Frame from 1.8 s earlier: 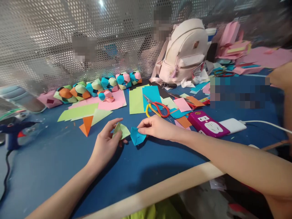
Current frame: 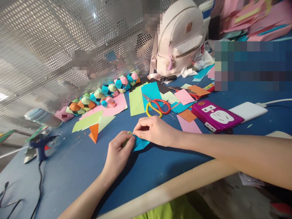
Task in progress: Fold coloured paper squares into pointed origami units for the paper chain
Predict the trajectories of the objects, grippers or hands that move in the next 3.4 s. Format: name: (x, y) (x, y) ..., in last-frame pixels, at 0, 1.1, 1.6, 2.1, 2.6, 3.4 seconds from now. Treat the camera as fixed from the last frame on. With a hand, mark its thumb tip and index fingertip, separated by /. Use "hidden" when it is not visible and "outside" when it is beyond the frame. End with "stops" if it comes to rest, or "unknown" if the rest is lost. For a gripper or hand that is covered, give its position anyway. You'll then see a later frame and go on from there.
light green folded paper unit: (127, 139) (123, 139) (127, 135) (126, 136) (122, 135) (132, 142)
blue folded paper unit: (141, 144) (136, 138) (138, 120) (139, 128) (138, 132) (134, 129)
left hand: (135, 137)/(135, 145) (131, 135)/(132, 143) (126, 132)/(121, 121) (126, 131)/(126, 132) (122, 129)/(121, 130) (131, 139)/(133, 135)
right hand: (135, 133)/(136, 137) (134, 132)/(136, 133) (139, 115)/(142, 120) (140, 123)/(142, 126) (137, 126)/(140, 128) (136, 134)/(139, 139)

